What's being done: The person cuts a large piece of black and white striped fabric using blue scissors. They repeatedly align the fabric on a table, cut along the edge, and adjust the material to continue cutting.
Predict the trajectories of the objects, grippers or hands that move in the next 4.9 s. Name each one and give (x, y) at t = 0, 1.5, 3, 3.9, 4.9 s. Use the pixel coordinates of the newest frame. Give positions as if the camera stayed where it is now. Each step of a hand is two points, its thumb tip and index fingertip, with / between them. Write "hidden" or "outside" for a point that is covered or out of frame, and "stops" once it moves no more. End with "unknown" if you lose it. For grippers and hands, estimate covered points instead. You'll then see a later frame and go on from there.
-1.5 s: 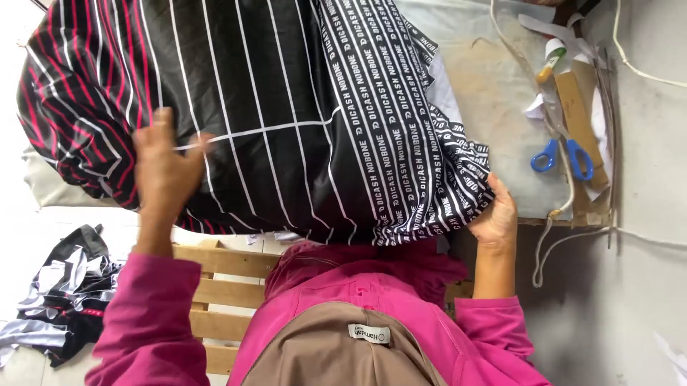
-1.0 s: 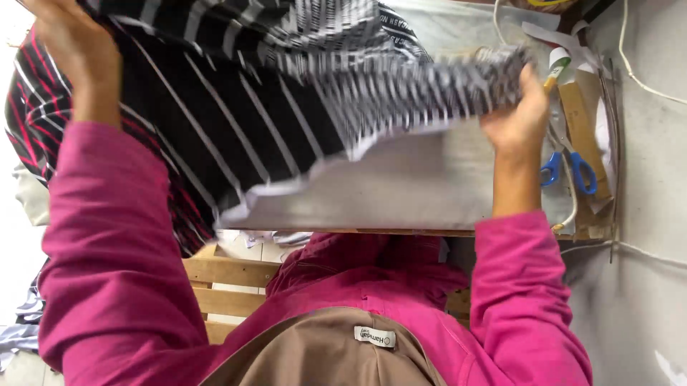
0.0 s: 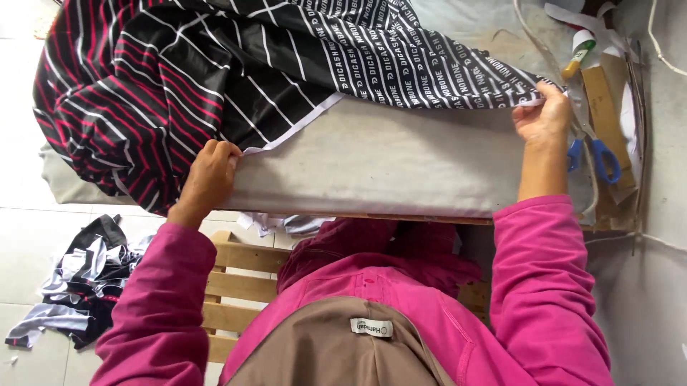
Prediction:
large black striped printed fabric: (231, 86) (240, 89) (238, 85) (270, 99) (297, 114)
left hand: (234, 157)/(237, 154) (328, 72)/(312, 44) (264, 4)/(260, 2) (254, 182)/(252, 182) (269, 179)/(271, 167)
right hand: (536, 84)/(535, 84) outside outside (486, 111)/(490, 106) (566, 165)/(580, 162)

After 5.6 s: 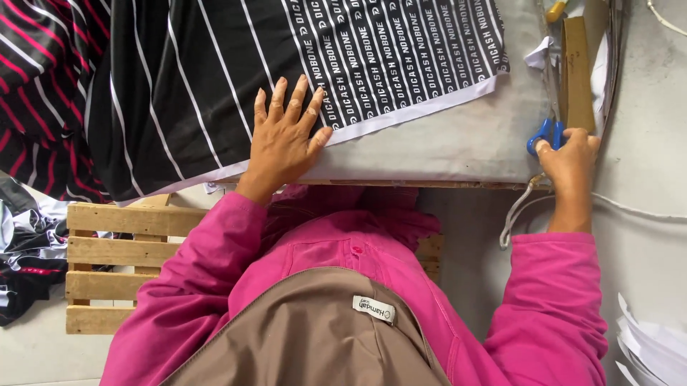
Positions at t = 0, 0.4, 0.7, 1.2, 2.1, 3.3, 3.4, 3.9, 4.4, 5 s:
large black striped printed fabric: (215, 80) (260, 74) (243, 69) (192, 85) stops
blue-handled scissors: (550, 123) (551, 140) (547, 146) (466, 199) (345, 196) (338, 186) (336, 182) (333, 175) (329, 163) (322, 146)
left hand: (330, 130)/(321, 91) (259, 18)/outside (315, 112)/(297, 68) (286, 120)/(280, 93) (279, 116)/(279, 91) (301, 128)/(292, 93) (301, 129)/(291, 94) (302, 131)/(285, 90) stops
right hand: (541, 143)/(565, 134) (541, 164)/(570, 151) (535, 171)/(555, 166) (481, 229)/(462, 221) (349, 218)/(345, 228) (336, 201)/(339, 214) (333, 198)/(336, 211) (332, 190)/(334, 205) (328, 177)/(330, 194) (322, 158)/(325, 177)

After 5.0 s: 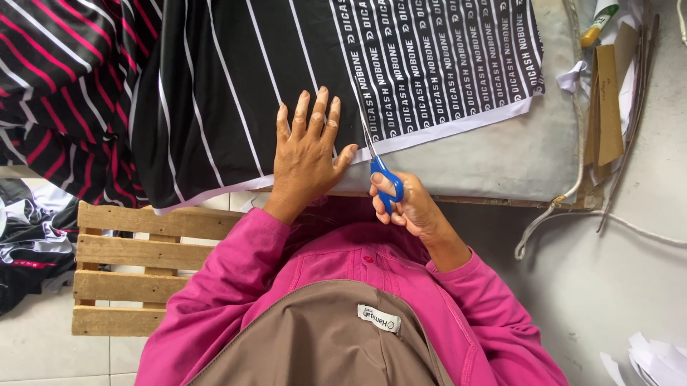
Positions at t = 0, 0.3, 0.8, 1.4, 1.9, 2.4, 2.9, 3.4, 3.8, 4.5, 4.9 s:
blue-handled scissors: (376, 161) (376, 157) (373, 145) (370, 126) (364, 106) (361, 89) (359, 77) (357, 72) (354, 56) (347, 39) (470, 94)
left hand: (356, 146)/(338, 101) (356, 146)/(339, 101) (356, 146)/(339, 103) (355, 147)/(339, 102) (355, 148)/(339, 103) (354, 148)/(339, 103) (315, 12)/outside (316, 10)/outside (316, 10)/outside (317, 13)/outside (318, 16)/outside
right hand: (374, 173)/(372, 191) (371, 170)/(371, 188) (369, 158)/(368, 177) (363, 133)/(364, 156) (357, 114)/(358, 139) (355, 96)/(356, 123) (354, 91)/(355, 118) (351, 77)/(353, 103) (348, 68)/(351, 92) (340, 52)/(344, 76) (443, 112)/(460, 113)

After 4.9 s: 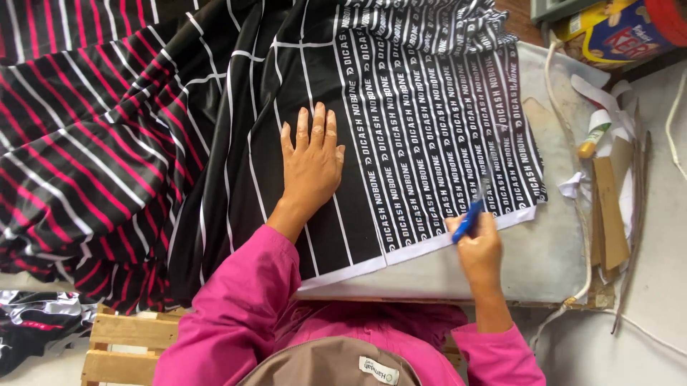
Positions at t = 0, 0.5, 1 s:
large black striped printed fabric: (249, 155) (257, 126) (271, 157)
blue-handled scissors: (474, 207) (485, 192) (552, 291)
left hand: (339, 146)/(333, 113) (328, 258)/(322, 250) (364, 349)/(356, 340)
right hand: (450, 221)/(466, 222) (478, 214)/(493, 210) (549, 297)/(555, 301)

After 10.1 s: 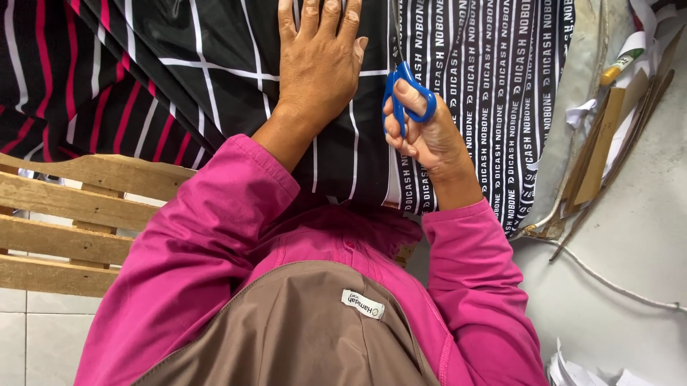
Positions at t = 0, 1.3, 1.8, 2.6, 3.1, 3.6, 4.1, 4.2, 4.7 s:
large black striped printed fabric: (258, 86) (258, 86) (258, 86) (281, 65) outside outside outside outside outside
blue-handled scissors: (401, 70) (399, 48) (531, 185) (566, 267) (550, 148) (567, 138) stops
left hand: (364, 37)/outside (365, 35)/outside (304, 90)/(295, 58) (241, 213)/(225, 219) outside outside outside outside outside
right hand: (398, 83)/(387, 110) (393, 65)/(386, 91) (498, 191)/(522, 191) (535, 266)/(550, 274) (535, 178)/(546, 177) outside outside outside outside

